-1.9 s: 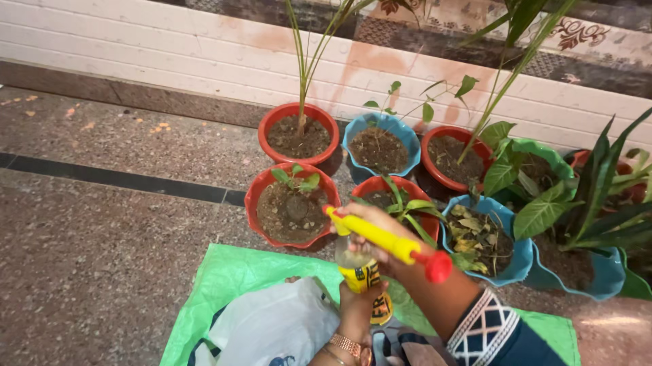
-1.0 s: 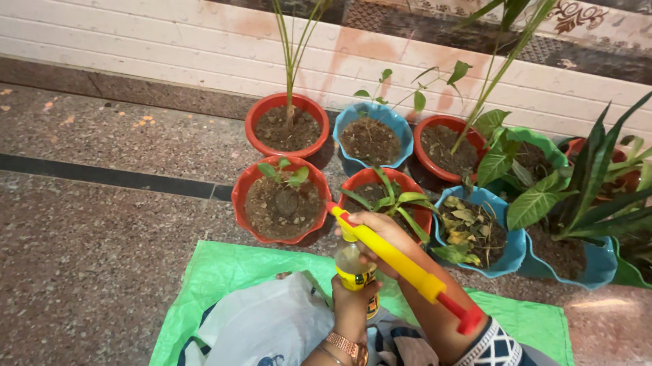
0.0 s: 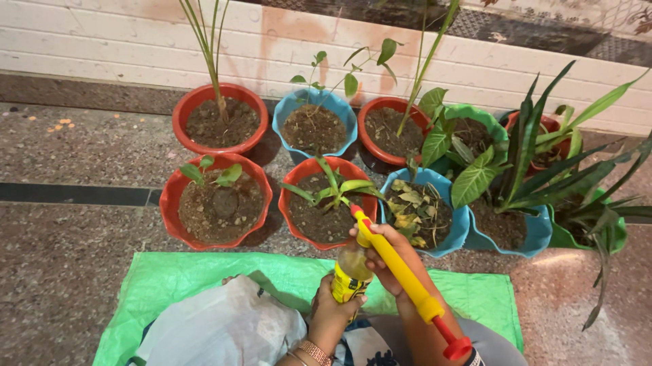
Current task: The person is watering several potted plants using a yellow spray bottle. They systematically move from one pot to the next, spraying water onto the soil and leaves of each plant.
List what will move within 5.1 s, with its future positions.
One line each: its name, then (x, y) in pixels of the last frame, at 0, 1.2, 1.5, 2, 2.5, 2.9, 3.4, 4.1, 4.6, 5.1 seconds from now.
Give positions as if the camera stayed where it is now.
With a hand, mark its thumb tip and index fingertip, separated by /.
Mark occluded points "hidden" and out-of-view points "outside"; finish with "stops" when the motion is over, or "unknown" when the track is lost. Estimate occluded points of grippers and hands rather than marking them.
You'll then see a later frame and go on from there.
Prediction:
yellow pump spray bottle: (359, 256) (429, 261) (426, 258) (423, 256) (495, 260) (493, 267) (487, 263) (616, 279) (598, 281) (595, 283)
left hand: (364, 298)/(340, 274) (403, 304)/(385, 270) (399, 301)/(382, 267) (396, 300)/(379, 266) (460, 298)/(443, 269) (458, 303)/(436, 273) (458, 299)/(438, 272) (572, 328)/(543, 296) (554, 321)/(532, 295) (544, 322)/(525, 291)
right hand: (376, 226)/(358, 230) (467, 241)/(450, 226) (465, 239)/(448, 226) (460, 236)/(443, 225) (557, 248)/(527, 236) (536, 252)/(521, 239) (531, 249)/(507, 243) outside/(650, 244) outside/(635, 250) outside/(630, 257)

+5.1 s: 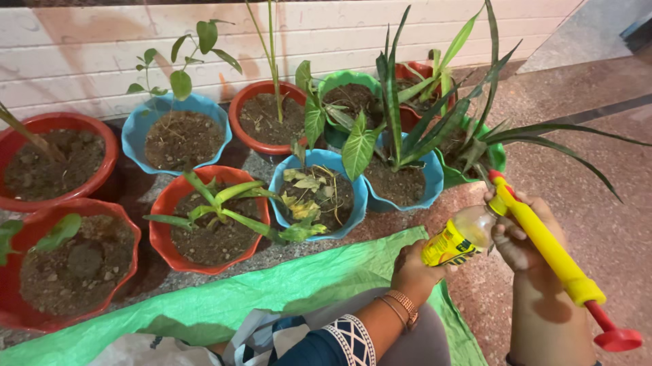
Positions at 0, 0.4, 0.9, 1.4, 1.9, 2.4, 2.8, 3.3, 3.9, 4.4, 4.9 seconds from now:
yellow pump spray bottle: (479, 222) (466, 212) (447, 208) (425, 209) (389, 211) (386, 217) (382, 221) (346, 225) (319, 217) (309, 232) (246, 242)
left hand: (450, 270)/(430, 246) (444, 261)/(413, 237) (429, 255)/(403, 234) (418, 253)/(394, 232) (388, 251)/(369, 231) (382, 257)/(365, 232) (378, 259)/(360, 233) (351, 267)/(328, 250) (324, 266)/(297, 252) (308, 289)/(278, 266) (266, 282)/(249, 271)
right hand: (522, 197)/(498, 189) (512, 182)/(484, 177) (487, 179)/(461, 175) (458, 180)/(433, 178) (417, 180)/(397, 179) (410, 188)/(390, 190) (406, 191)/(383, 194) (366, 195)/(345, 200) (336, 178)/(316, 186) (327, 191)/(301, 200) (249, 201)/(229, 215)

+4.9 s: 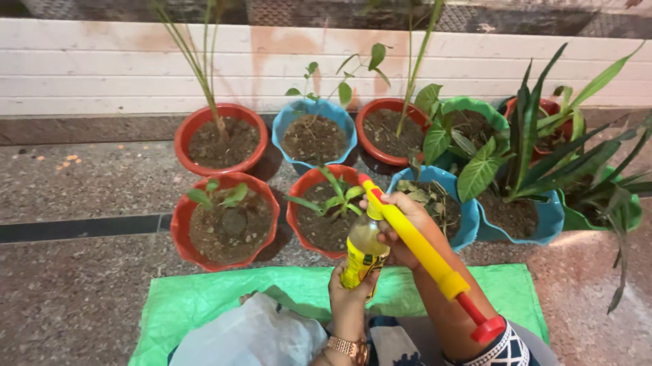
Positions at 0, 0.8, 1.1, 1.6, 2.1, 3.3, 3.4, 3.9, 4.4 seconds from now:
yellow pump spray bottle: (369, 232) (326, 214) (291, 227) (292, 233) (308, 251) (350, 259) (370, 257) (373, 271) (371, 271)
left hand: (376, 272)/(359, 259) (327, 267)/(311, 255) (318, 263)/(294, 255) (318, 264)/(296, 257) (337, 279)/(314, 268) (363, 297)/(348, 284) (370, 305)/(355, 293) (375, 314)/(359, 303) (375, 314)/(353, 301)
right hand: (387, 196)/(365, 204) (348, 169)/(323, 175) (292, 181)/(277, 191) (289, 192)/(275, 204) (301, 208)/(286, 224) (367, 219)/(347, 223) (392, 217)/(369, 221) (396, 234)/(375, 234) (394, 235)/(370, 234)

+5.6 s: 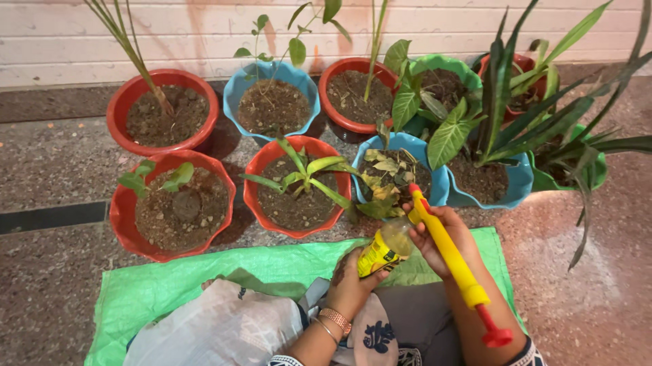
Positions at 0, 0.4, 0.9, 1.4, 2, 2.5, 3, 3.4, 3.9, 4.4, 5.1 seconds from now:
yellow pump spray bottle: (399, 236) (397, 234) (398, 235) (459, 235) (472, 239) (474, 240) (535, 231) (522, 232) (512, 227) (499, 220) (501, 177)
left hand: (385, 273)/(362, 248) (383, 273)/(360, 248) (386, 274)/(367, 248) (432, 273)/(416, 238) (439, 275)/(424, 245) (441, 275)/(425, 242) (500, 267)/(473, 228) (491, 262)/(470, 230) (485, 257)/(466, 228) (476, 251)/(455, 220) (471, 233)/(454, 203)
right hand: (435, 208)/(414, 198) (429, 207)/(410, 200) (429, 208)/(412, 194) (512, 217)/(486, 203) (519, 220)/(500, 204) (526, 220)/(504, 200) (604, 218)/(577, 200) (584, 222)/(560, 206) (572, 215)/(546, 203) (556, 210)/(530, 196) (554, 132)/(525, 128)

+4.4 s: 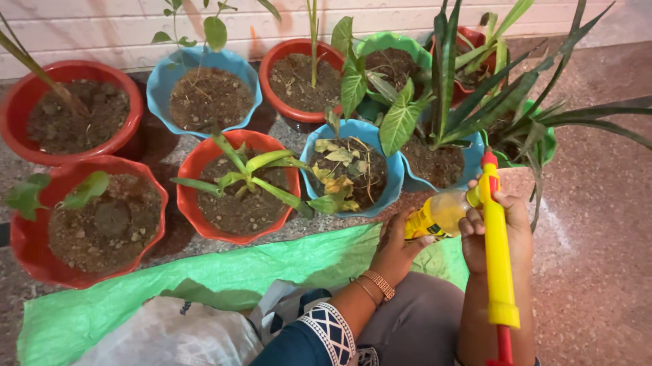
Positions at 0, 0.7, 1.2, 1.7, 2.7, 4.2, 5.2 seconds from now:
yellow pump spray bottle: (452, 207) (453, 162) (484, 113) (478, 116) (424, 122) (369, 137) (292, 178)
left hand: (432, 239)/(412, 209) (427, 221)/(410, 192) (450, 169)/(445, 152) (439, 175)/(428, 156) (406, 183)/(391, 165) (370, 202)/(355, 179) (318, 235)/(293, 215)
right hand: (504, 194)/(480, 181) (502, 114)/(474, 111) (541, 57)/(521, 56) (526, 64)/(507, 66) (455, 68)/(433, 73) (377, 77)/(360, 81) (286, 121)/(272, 142)

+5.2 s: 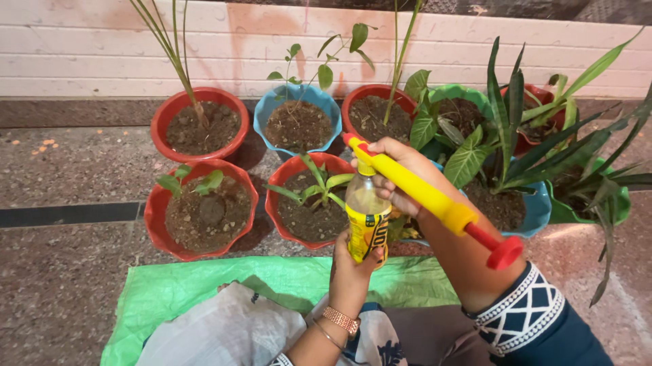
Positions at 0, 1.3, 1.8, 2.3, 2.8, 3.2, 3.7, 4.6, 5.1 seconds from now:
yellow pump spray bottle: (368, 195) (294, 205) (303, 201) (298, 201) (248, 197) (253, 194) (257, 199) (283, 241) (285, 246)
left hand: (381, 251)/(359, 230) (318, 240)/(309, 232) (321, 240)/(313, 231) (318, 240)/(308, 230) (276, 229)/(264, 224) (280, 229)/(270, 225) (286, 231)/(276, 228) (322, 250)/(301, 247) (326, 254)/(306, 249)
right hand: (374, 147)/(358, 162) (278, 155)/(269, 163) (300, 152)/(292, 161) (290, 148)/(282, 163) (226, 138)/(217, 148) (232, 141)/(223, 152) (238, 147)/(226, 157) (248, 206)/(249, 217) (250, 215)/(251, 230)

